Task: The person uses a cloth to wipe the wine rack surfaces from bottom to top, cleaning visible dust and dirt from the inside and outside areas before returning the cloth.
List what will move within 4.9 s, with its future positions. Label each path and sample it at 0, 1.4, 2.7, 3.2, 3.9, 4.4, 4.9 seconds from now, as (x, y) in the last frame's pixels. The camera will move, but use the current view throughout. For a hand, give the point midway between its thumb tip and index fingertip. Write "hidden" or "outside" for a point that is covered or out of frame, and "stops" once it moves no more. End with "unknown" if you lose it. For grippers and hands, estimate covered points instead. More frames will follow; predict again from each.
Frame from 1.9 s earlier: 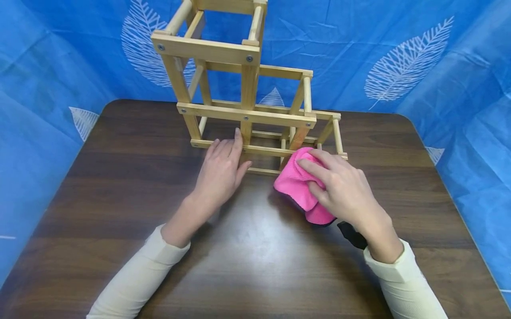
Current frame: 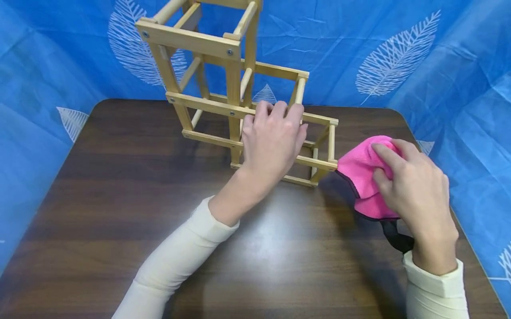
wooden wine rack: (238, 108) (249, 122) stops
pink cleaning cloth: (371, 176) (345, 142) (301, 130) (296, 116) (301, 133) (301, 154) (288, 156)
left hand: (303, 119) (222, 119) (218, 117) (218, 118) (214, 117) stops
right hand: (381, 157) (367, 123) (308, 119) (306, 96) (307, 117) (305, 144) (278, 155)

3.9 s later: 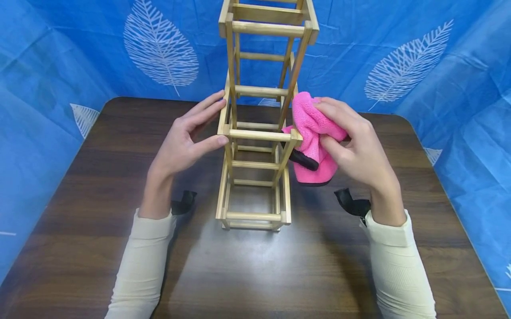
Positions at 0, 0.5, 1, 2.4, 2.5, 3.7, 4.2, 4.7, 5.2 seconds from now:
pink cleaning cloth: (313, 137) (314, 158) (302, 160) (261, 148) (259, 150) (267, 170) (293, 176) (338, 165) (307, 158)
right hand: (320, 121) (318, 148) (292, 159) (247, 160) (245, 160) (264, 172) (297, 168) (348, 155) (316, 142)

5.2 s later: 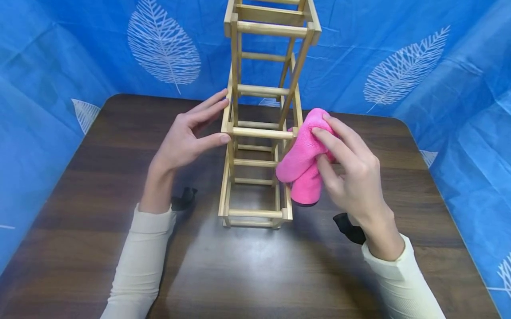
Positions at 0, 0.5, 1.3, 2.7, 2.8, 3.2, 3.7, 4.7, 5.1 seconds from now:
pink cleaning cloth: (307, 156) (307, 139) (302, 129) (303, 149) (302, 148) (297, 149) (299, 161) (299, 197) (296, 199)
right hand: (317, 140) (316, 113) (310, 104) (308, 134) (304, 133) (297, 142) (301, 158) (301, 214) (297, 223)

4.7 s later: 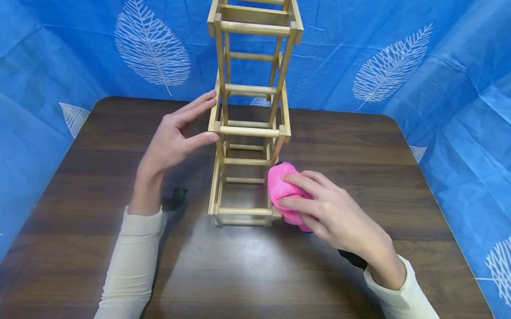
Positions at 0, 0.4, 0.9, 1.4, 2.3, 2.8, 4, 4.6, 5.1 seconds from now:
pink cleaning cloth: (287, 194) (284, 196) (286, 175) (251, 203) (270, 197) (286, 183) (292, 139) (300, 146) (307, 148)
right hand: (290, 211) (286, 220) (300, 200) (232, 230) (263, 225) (298, 192) (286, 142) (301, 155) (312, 152)

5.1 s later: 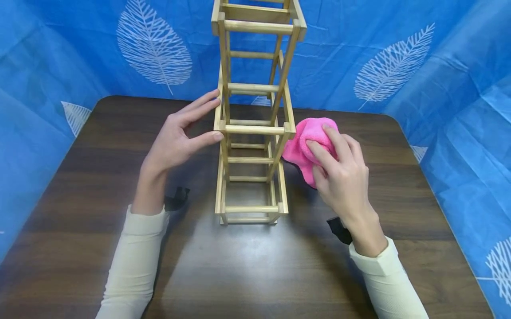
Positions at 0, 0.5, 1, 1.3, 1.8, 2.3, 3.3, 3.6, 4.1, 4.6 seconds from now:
pink cleaning cloth: (310, 148) (299, 139) (298, 115) (323, 66) (302, 57) (296, 85) (265, 120) (266, 133) (286, 135) (309, 134)
right hand: (315, 152) (305, 137) (312, 101) (331, 56) (295, 50) (290, 78) (241, 140) (226, 148) (243, 145) (272, 146)

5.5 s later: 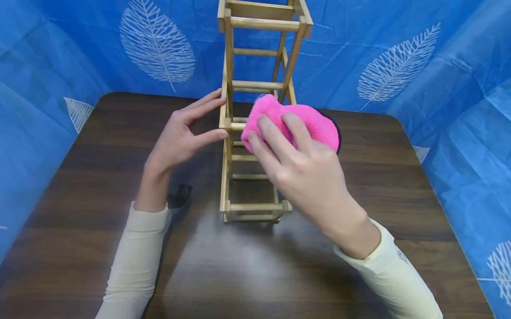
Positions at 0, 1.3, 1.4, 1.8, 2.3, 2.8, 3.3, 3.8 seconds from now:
wooden wine rack: (257, 117) (251, 113) (251, 113) (252, 114) (250, 110) (256, 106) (271, 105) (271, 106)
pink cleaning cloth: (289, 128) (369, 131) (375, 134) (375, 145) (356, 149) (351, 152) (359, 151) (400, 91)
left hand: (227, 116) (235, 136) (259, 162) (274, 199) (235, 186) (196, 175) (181, 148) (172, 115)
right hand: (257, 141) (369, 122) (380, 125) (379, 135) (362, 141) (358, 144) (367, 140) (418, 82)

